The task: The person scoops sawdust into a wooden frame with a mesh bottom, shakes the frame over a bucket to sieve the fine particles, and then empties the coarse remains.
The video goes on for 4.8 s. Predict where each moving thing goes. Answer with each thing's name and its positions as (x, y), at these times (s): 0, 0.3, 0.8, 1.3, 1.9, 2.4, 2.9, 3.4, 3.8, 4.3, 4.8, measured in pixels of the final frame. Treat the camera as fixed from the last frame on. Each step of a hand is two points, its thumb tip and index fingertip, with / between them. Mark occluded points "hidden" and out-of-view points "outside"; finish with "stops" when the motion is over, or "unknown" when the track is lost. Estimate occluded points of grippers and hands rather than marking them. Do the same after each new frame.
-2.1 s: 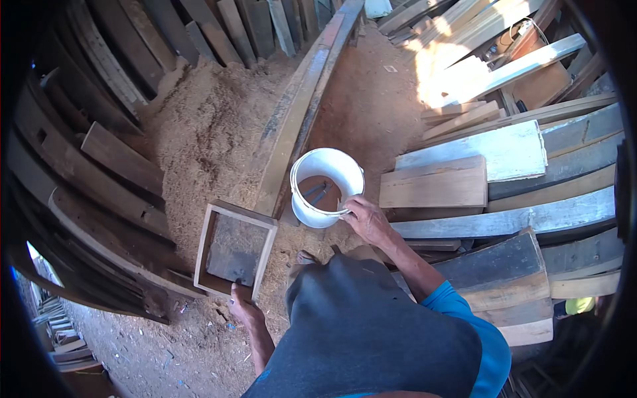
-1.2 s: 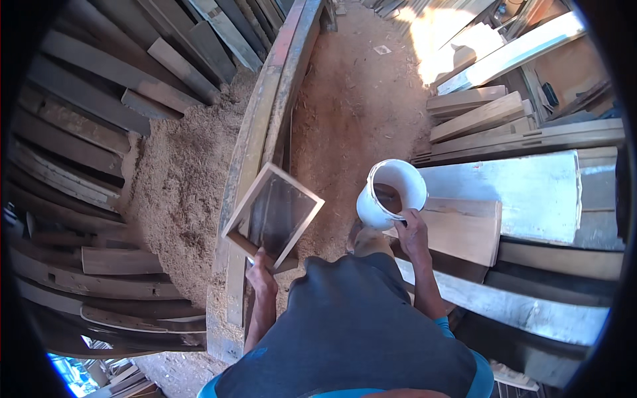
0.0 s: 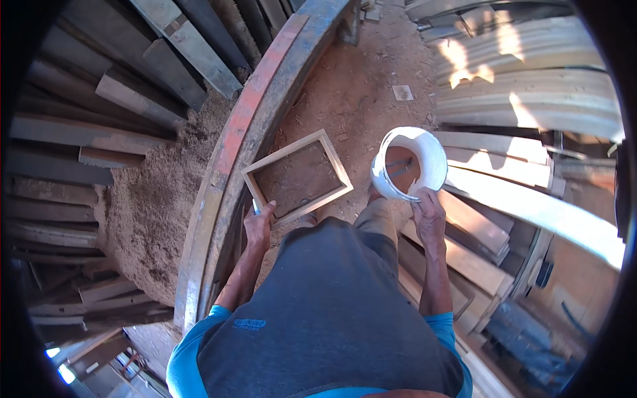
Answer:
white plastic bucket: (409, 164) (417, 87) (376, 1) outside (362, 68) (336, 148) (340, 163) stops
wooden sieve frame with mesh bottom: (297, 178) (317, 166) (339, 129) (367, 123) (406, 120) (375, 135) (333, 117) (347, 87) (354, 90) stops
left hand: (273, 204)/(269, 204) (304, 205)/(300, 211) (337, 168)/(336, 178) (378, 165)/(378, 173) (425, 150)/(423, 161) (399, 163)/(394, 174) (350, 143)/(347, 147) (350, 107)/(348, 115) (356, 109)/(354, 113) (350, 118)/(351, 124) (348, 132)/(349, 132)
right hand: (414, 203)/(417, 197) (437, 114)/(436, 107) (398, 11)/(398, 7) outside (380, 66)/(375, 65) (354, 141)/(352, 145) (354, 125)/(349, 130) (341, 52)/(340, 44) (364, 39)/(366, 34) (371, 37)/(372, 32) (370, 34)/(371, 28)

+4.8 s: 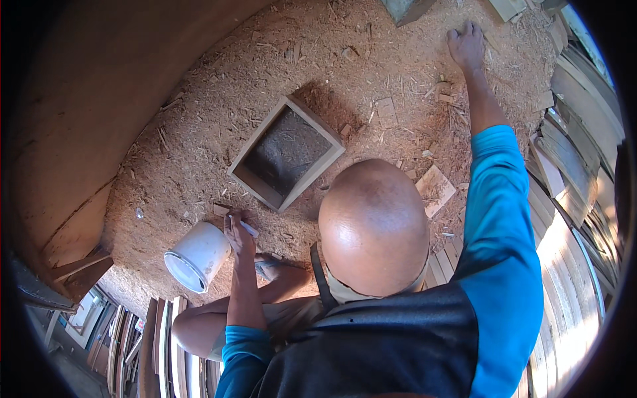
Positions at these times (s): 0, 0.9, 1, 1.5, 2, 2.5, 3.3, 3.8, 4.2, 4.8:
left hand: (237, 213)/(240, 212) (256, 193)/(260, 203) (256, 193)/(259, 204) (254, 197)/(259, 208) (255, 194)/(259, 203) (256, 194)/(261, 203) (266, 191)/(251, 180) (266, 185)/(248, 176) (265, 191)/(252, 181) (274, 185)/(259, 175)
right hand: (456, 29)/(469, 22) (426, 35)/(437, 20) (434, 39)/(445, 23) (448, 27)/(463, 14) (446, 29)/(459, 19) (453, 29)/(459, 24) (382, 57)/(389, 48) (273, 151)/(274, 122) (444, 38)/(452, 35) (385, 64)/(394, 52)

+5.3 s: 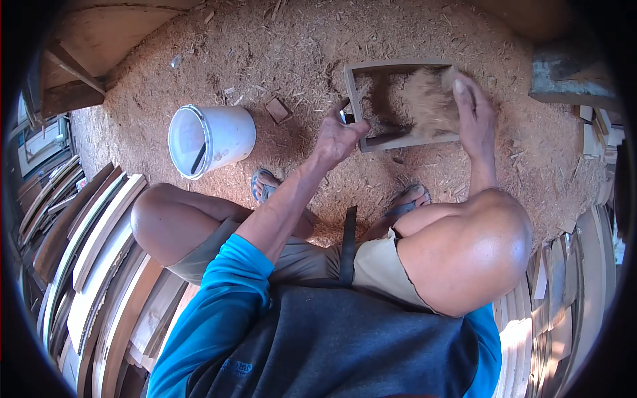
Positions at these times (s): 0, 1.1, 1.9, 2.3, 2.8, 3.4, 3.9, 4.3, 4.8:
wooden sieve frame with mesh bottom: (403, 104) (364, 81) (388, 81) (384, 81) (387, 83) (370, 66) (373, 67) (381, 74) (391, 79)
left hand: (366, 125)/(348, 104) (325, 112)/(323, 113) (348, 105)/(345, 104) (345, 110)/(342, 102) (347, 109)/(330, 92) (335, 99)/(334, 102) (339, 100)/(337, 100) (347, 104)/(335, 91) (345, 104)/(330, 85)
right hand: (459, 83)/(464, 74) (535, 127)/(543, 127) (475, 104)/(492, 105) (480, 108)/(479, 107) (502, 78)/(492, 74) (483, 100)/(498, 102) (456, 121)/(463, 123) (453, 61)/(449, 62) (480, 86)/(475, 87)

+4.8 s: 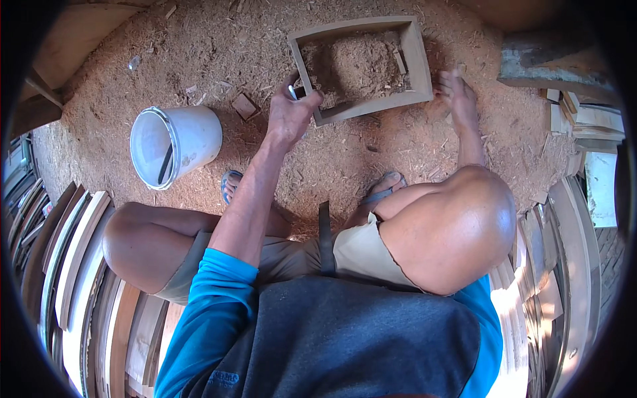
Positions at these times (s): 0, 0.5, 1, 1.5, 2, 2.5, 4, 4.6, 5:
wooden sieve frame with mesh bottom: (360, 69) (349, 61) (352, 61) (351, 62) (362, 58) (379, 17) (286, 16) (250, 71) (269, 63)
left hand: (317, 96)/(298, 78) (315, 94)/(303, 83) (314, 95)/(308, 86) (317, 92)/(308, 81) (318, 91)/(297, 76) (141, 130)/(125, 124) (182, 54)/(205, 54) (181, 99)/(196, 88) (184, 98)/(201, 85)
right hand: (449, 71)/(443, 73) (421, 108)/(437, 100) (414, 110)/(426, 103) (445, 68)/(437, 72) (417, 54)/(414, 46) (443, 31)/(436, 32) (381, 9)/(378, 18) (332, 61)/(350, 53) (341, 56)/(356, 50)

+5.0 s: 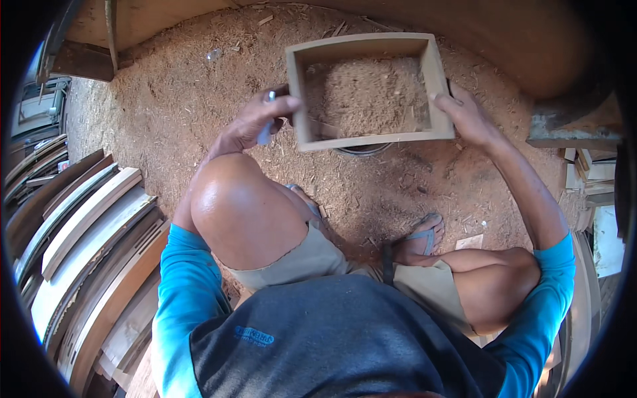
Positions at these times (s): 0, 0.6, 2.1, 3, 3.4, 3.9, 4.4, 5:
wooden sieve frame with mesh bottom: (368, 93) (351, 93) (345, 92) (364, 90) (335, 92) (357, 87) (370, 89) (367, 82)
left hand: (291, 95)/(294, 93) (286, 102)/(288, 103) (276, 97)/(282, 107) (287, 94)/(287, 98) (279, 89)/(285, 99) (284, 86)/(286, 90) (303, 98)/(302, 99) (293, 91)/(294, 97)
right hand: (427, 102)/(429, 100) (418, 111)/(431, 71) (406, 88)/(405, 97) (411, 81)/(413, 92) (408, 93)/(415, 104) (417, 98)/(417, 112) (429, 94)/(431, 103) (424, 93)/(428, 90)

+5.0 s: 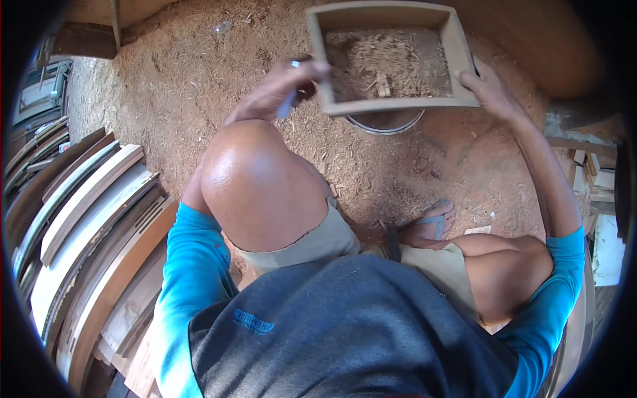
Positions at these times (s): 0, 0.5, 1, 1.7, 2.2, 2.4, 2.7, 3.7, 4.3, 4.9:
wooden sieve frame with mesh bottom: (392, 58) (363, 57) (288, 45) (148, 162) (118, 148) (126, 120) (190, 47) (448, 35) (473, 67) (434, 146)
left hand: (315, 62)/(312, 70) (287, 43)/(303, 59) (212, 70)/(235, 69) (159, 200)/(150, 198) (135, 178)/(111, 181) (138, 158)/(113, 152) (165, 111)/(138, 86) (433, 90)/(398, 24) (486, 93)/(417, 46) (415, 173)/(397, 124)
right hand: (450, 74)/(451, 72) (444, 81)/(442, 71) (442, 20)/(432, 16) (499, 91)/(506, 86) (530, 140)/(537, 134) (522, 139)/(531, 131) (519, 106)/(531, 100) (514, 79)/(529, 73) (506, 104)/(514, 99) (529, 139)/(539, 147)

